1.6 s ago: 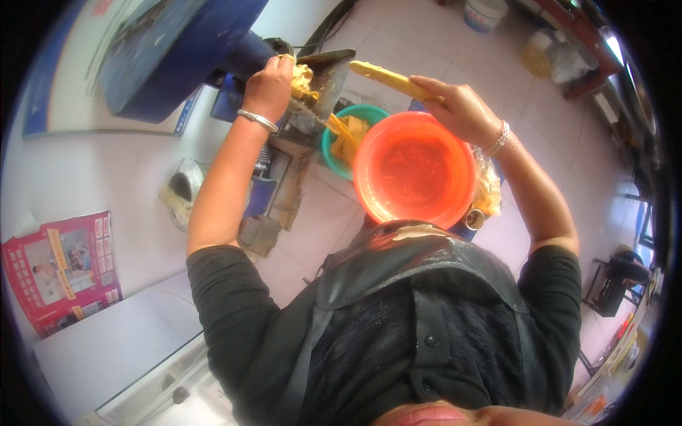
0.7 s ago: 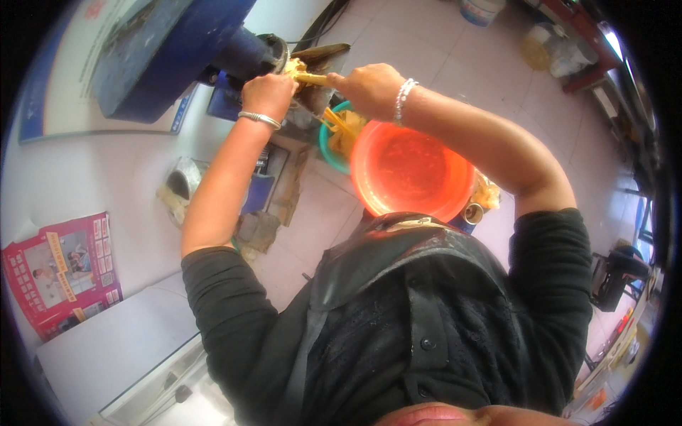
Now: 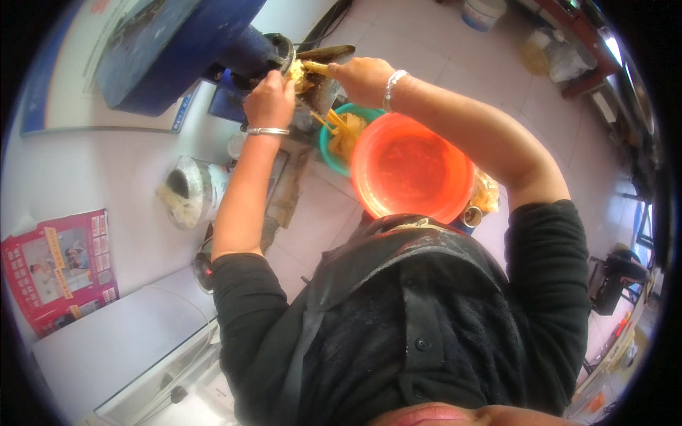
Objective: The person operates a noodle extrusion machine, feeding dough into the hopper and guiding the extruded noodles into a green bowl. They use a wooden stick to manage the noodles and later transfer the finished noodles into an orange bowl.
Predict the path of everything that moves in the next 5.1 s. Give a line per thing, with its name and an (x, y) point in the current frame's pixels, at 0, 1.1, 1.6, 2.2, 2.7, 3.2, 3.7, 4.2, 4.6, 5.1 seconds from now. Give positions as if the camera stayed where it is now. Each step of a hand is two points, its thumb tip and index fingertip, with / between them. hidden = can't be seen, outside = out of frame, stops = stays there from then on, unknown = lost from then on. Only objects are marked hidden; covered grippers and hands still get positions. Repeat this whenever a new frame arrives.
flat wooden stick: (322, 69) (320, 69) (337, 58) (321, 70) (317, 69) (319, 66) (333, 56) (321, 77) (335, 65) (318, 70)
left hand: (290, 81)/(282, 84) (330, 102)/(295, 80) (334, 77)/(308, 69) (349, 105)/(314, 85) (351, 106)/(320, 86) (349, 111)/(317, 90) (344, 91)/(314, 82) (310, 105)/(283, 91) (321, 98)/(286, 81) (335, 96)/(296, 74)
right hand: (350, 84)/(332, 69) (348, 80)/(327, 66) (373, 70)/(355, 53) (356, 87)/(336, 68) (345, 93)/(338, 72) (357, 84)/(341, 67) (364, 67)/(348, 54) (362, 94)/(340, 75) (368, 86)/(344, 62) (350, 89)/(341, 73)

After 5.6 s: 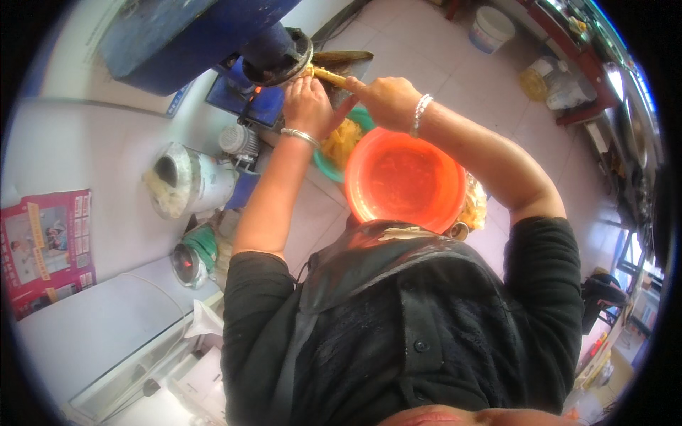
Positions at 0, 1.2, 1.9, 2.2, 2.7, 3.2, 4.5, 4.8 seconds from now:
left hand: (356, 101)/(313, 80) (318, 126)/(308, 113) (337, 104)/(314, 92) (335, 103)/(312, 93) (338, 103)/(315, 88) (346, 106)/(320, 85) (309, 194)/(300, 186) (307, 208)/(300, 203)
right hand: (371, 102)/(358, 86) (376, 99)/(353, 81) (348, 102)/(344, 90) (351, 101)/(347, 94) (355, 100)/(338, 86) (354, 99)/(335, 79) (358, 105)/(345, 90) (353, 106)/(339, 89)

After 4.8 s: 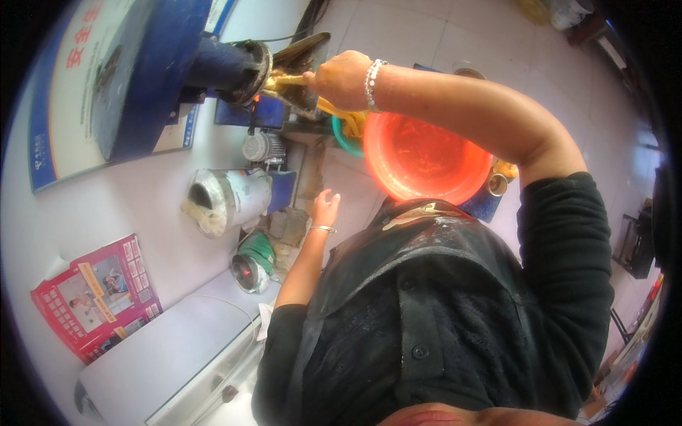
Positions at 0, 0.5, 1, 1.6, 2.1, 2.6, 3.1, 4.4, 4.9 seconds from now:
flat wooden stick: (295, 80) (295, 83) (291, 84) (292, 76) (292, 85) (293, 86) (425, 79) (430, 153) (430, 153)
orange plastic basin: (427, 147) (427, 147) (427, 147) (427, 147) (427, 147) (427, 147) (427, 147) (413, 152) (376, 186)
left hand: (336, 195)/(330, 191) (338, 192)/(333, 189) (336, 195)/(333, 195) (339, 194)/(336, 194) (339, 195)/(338, 197) (343, 194)/(343, 196) (366, 180)/(366, 176) (343, 180)/(351, 188) (313, 224)/(313, 221)
right hand: (328, 89)/(311, 77) (329, 94)/(310, 81) (325, 89)/(307, 78) (334, 83)/(304, 74) (331, 88)/(303, 77) (335, 86)/(305, 81) (451, 101)/(446, 94) (483, 207)/(483, 204) (462, 188)/(463, 183)

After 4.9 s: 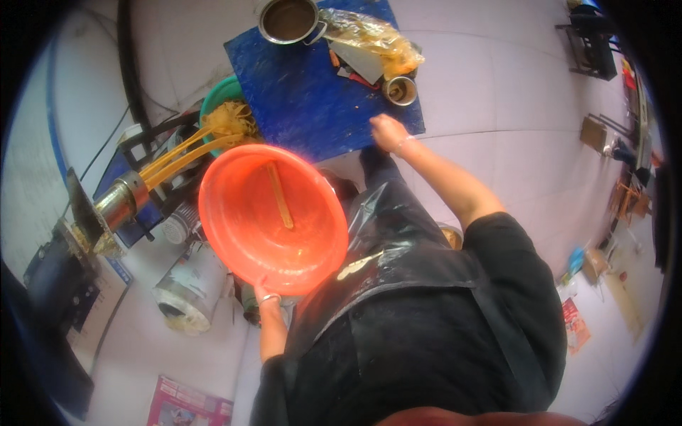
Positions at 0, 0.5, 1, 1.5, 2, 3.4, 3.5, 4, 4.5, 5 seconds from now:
orange plastic basin: (274, 220) (280, 209) (290, 189) (311, 139) (316, 133) stops
red-handled scraper: (352, 76) (353, 79) (343, 94) (394, 108) (114, 277) hidden hidden hidden hidden hidden
left hand: (264, 273)/(265, 266) (271, 266)/(271, 259) (275, 249)/(274, 243) (297, 194)/(300, 190) (288, 211)/(291, 210) (235, 201)/(241, 207) (247, 166)/(252, 174) (273, 133)/(275, 144) (270, 131)/(272, 142) (251, 145)/(255, 153)
right hand: (375, 128)/(372, 121) (359, 101)/(363, 94) (355, 96)/(358, 95) (400, 102)/(395, 97) (148, 252)/(125, 256) (110, 275)/(109, 263) (113, 272)/(114, 260) (101, 245)/(104, 226) (105, 234)/(109, 218) (126, 283)/(127, 265)

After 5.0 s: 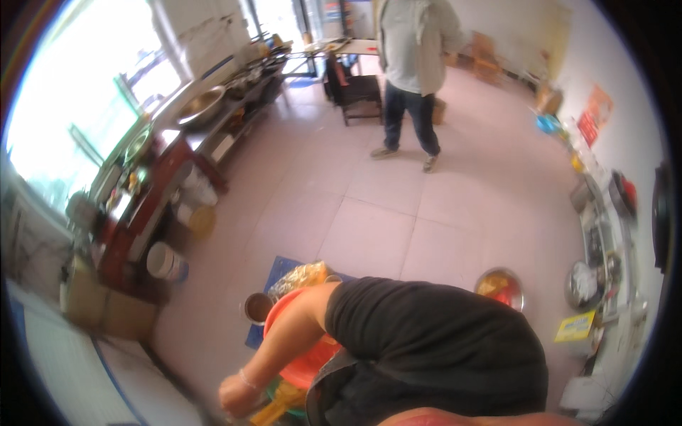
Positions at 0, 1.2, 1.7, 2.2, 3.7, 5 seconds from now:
red-handled scraper: hidden (217, 415) (217, 418) (228, 424) (207, 422) (208, 411)
left hand: (294, 365)/(300, 368) (348, 406)/(352, 403) (348, 406)/(351, 403) (348, 407)/(351, 405) (343, 406)/(346, 403) (350, 409)/(352, 407)
right hand: (240, 412)/(241, 406) (216, 412)/(217, 409) (218, 415)/(220, 414) (225, 420)/(227, 417) (209, 414)/(209, 417) (211, 407)/(213, 409)

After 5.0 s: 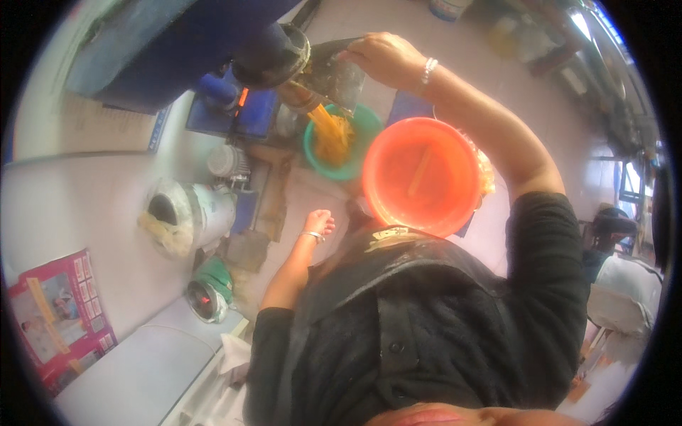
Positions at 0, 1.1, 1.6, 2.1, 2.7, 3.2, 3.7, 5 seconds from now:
red-handled scraper: (341, 55) (334, 80) (378, 82) (387, 156) (380, 144) (369, 170) (254, 129) (256, 92)
left hand: (328, 211)/(329, 212) (325, 215)/(327, 217) (324, 218)/(325, 220) (311, 244)/(312, 251) (304, 242)/(303, 244) (372, 176)/(381, 176) (260, 145)/(255, 138) (258, 105)/(248, 110)
right hand: (353, 60)/(344, 61) (338, 76)/(341, 73) (398, 87)/(395, 82) (400, 169)/(397, 160) (389, 159)/(388, 147) (380, 188)/(381, 176) (346, 209)/(342, 196) (334, 220)/(332, 216)

